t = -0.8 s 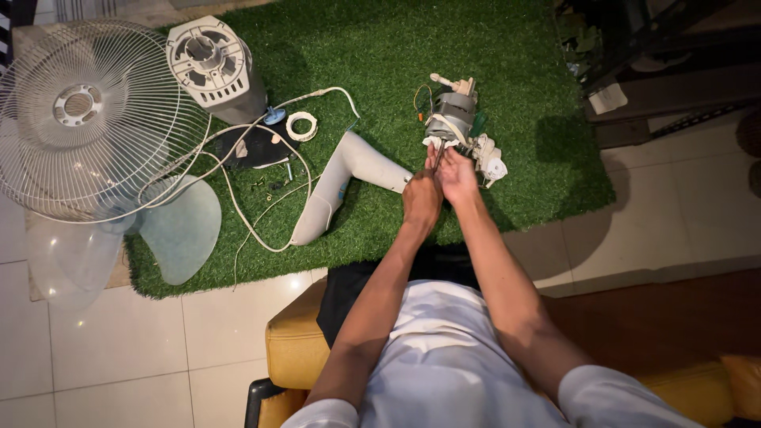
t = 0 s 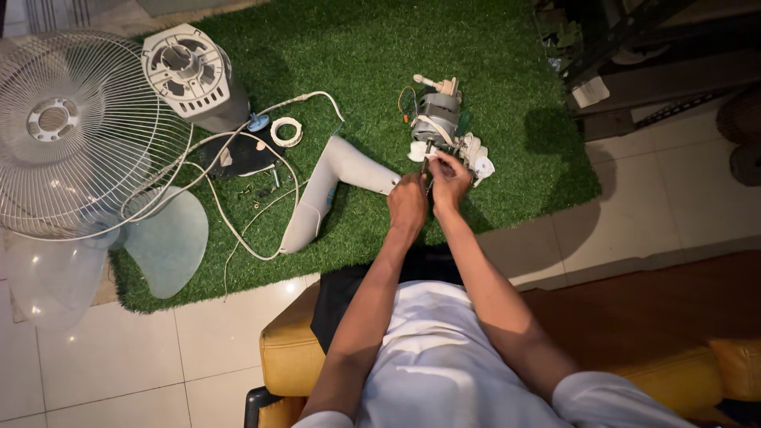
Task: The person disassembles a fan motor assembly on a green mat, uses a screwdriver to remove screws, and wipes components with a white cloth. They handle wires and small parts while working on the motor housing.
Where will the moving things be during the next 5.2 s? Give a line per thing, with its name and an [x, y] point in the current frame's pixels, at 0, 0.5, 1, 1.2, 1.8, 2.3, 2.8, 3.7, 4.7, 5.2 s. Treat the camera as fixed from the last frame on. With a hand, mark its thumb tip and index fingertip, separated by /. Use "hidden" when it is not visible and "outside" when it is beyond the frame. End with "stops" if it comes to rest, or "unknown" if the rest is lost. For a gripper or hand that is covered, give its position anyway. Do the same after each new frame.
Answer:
white cloth: [422, 152] [424, 159] [423, 156] [427, 159] [423, 158] [419, 157] [443, 185] [493, 185] [477, 169] [475, 191]
right hand: [432, 157]/[434, 151] [433, 168]/[431, 161] [427, 158]/[431, 145] [437, 163]/[439, 150] [428, 158]/[427, 151] [430, 155]/[427, 146] [456, 185]/[456, 177] [505, 177]/[506, 169] [486, 155]/[484, 152] [481, 176]/[480, 173]

